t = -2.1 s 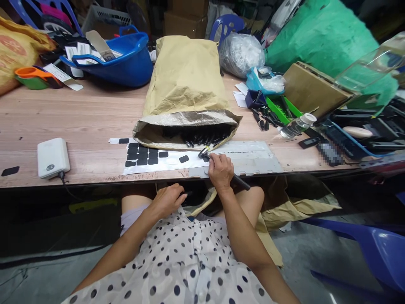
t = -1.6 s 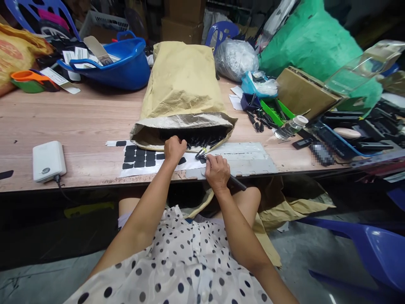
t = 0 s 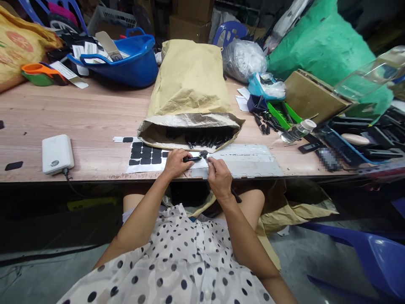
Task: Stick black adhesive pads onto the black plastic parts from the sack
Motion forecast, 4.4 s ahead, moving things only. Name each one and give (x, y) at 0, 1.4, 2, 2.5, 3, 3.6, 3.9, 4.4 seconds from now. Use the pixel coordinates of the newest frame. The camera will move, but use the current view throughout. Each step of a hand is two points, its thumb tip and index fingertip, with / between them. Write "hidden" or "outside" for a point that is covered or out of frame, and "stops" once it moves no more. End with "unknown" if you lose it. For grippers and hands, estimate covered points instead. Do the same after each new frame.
left hand: (191, 162)/(192, 159) (188, 155)/(185, 166) (192, 190)/(191, 195) (185, 144)/(183, 144) (193, 165)/(193, 163) stops

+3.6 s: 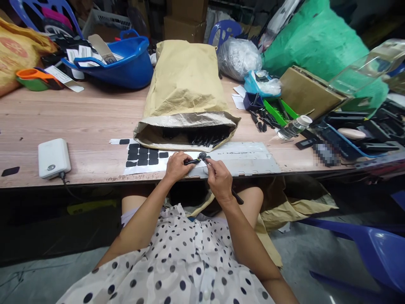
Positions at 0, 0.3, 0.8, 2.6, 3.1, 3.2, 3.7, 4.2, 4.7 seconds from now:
left hand: (192, 165)/(192, 163) (192, 165)/(192, 163) (191, 165)/(191, 163) (187, 194)/(183, 198) (163, 135)/(162, 135) (162, 135)/(161, 136) (189, 164)/(190, 162) stops

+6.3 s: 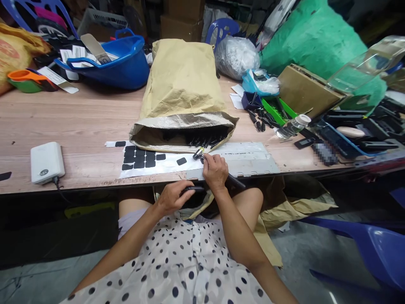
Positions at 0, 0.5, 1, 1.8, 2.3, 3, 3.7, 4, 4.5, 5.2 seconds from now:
small hammer with black handle: (219, 169) (219, 169) (218, 170) (218, 168) (214, 175) (212, 176) (221, 171) stops
left hand: (191, 189)/(193, 187) (187, 188)/(186, 192) (164, 139)/(163, 139) (186, 164)/(186, 162) (186, 165)/(187, 162) (186, 165)/(187, 163) (183, 161)/(184, 163) (186, 172)/(187, 172) (188, 188)/(189, 188) (179, 147)/(177, 146)

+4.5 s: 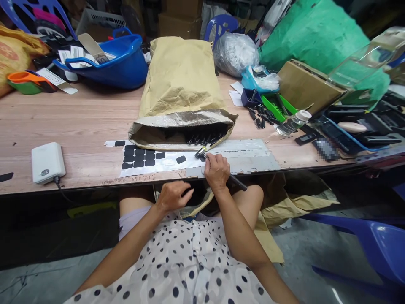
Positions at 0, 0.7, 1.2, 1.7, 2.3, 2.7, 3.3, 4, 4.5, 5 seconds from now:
black plastic part: hidden (179, 142) (186, 159) (186, 159) (186, 156) (186, 155) hidden hidden hidden hidden
left hand: (188, 186)/(189, 186) (178, 146)/(177, 144) (187, 161)/(187, 158) (187, 161)/(187, 159) (187, 158)/(186, 159) (183, 153)/(181, 162) (179, 196)/(179, 197) (186, 138)/(185, 140) (183, 156)/(183, 153) (184, 162)/(186, 158)
right hand: (207, 159)/(206, 155) (207, 159)/(206, 155) (208, 159)/(204, 154) (203, 161)/(197, 157) (209, 158)/(205, 154) stops

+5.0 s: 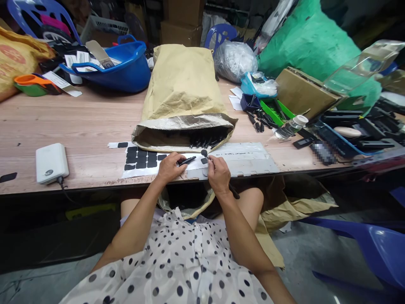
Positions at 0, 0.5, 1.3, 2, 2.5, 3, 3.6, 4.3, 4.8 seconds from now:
left hand: (184, 165)/(187, 160) (185, 166)/(188, 161) (184, 165)/(184, 155) (180, 158)/(182, 156) (179, 199)/(182, 198) (190, 152)/(190, 151) (185, 156)/(186, 153) (187, 161)/(188, 158) (187, 161)/(190, 158)
right hand: (210, 160)/(206, 156) (200, 162)/(196, 159) (209, 159)/(206, 156) (208, 160)/(207, 157) (208, 160)/(207, 157) (207, 160)/(206, 157) (207, 160)/(207, 157) (208, 161)/(203, 157) (203, 160)/(197, 156)

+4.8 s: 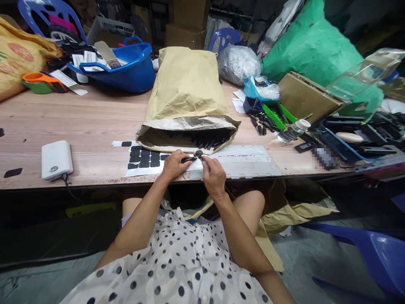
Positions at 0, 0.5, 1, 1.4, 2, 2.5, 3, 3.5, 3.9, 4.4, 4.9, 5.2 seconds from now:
black plastic part: (189, 159) (187, 160) (187, 158) (192, 194) hidden hidden hidden hidden hidden hidden hidden hidden
black plastic part: hidden hidden hidden hidden hidden (191, 145) (191, 160) (193, 159) (191, 159) (192, 160) (189, 153) (190, 164)
left hand: (189, 162)/(191, 159) (188, 162)/(191, 159) (186, 158)/(188, 159) (189, 193)/(192, 193) (200, 150)/(197, 152) (190, 148)/(189, 147) (189, 161)/(190, 158) (190, 161)/(193, 159) (190, 161)/(193, 161) (190, 162)/(192, 159) (182, 153)/(184, 158) (186, 166)/(186, 170)
right hand: (204, 162)/(198, 157) (203, 161)/(198, 156) (207, 161)/(206, 157) (207, 161)/(205, 157) (206, 161)/(205, 157) (206, 161)/(205, 157) (211, 160)/(207, 156) (208, 163)/(203, 157) (203, 163)/(197, 158) (209, 160)/(205, 156) stops

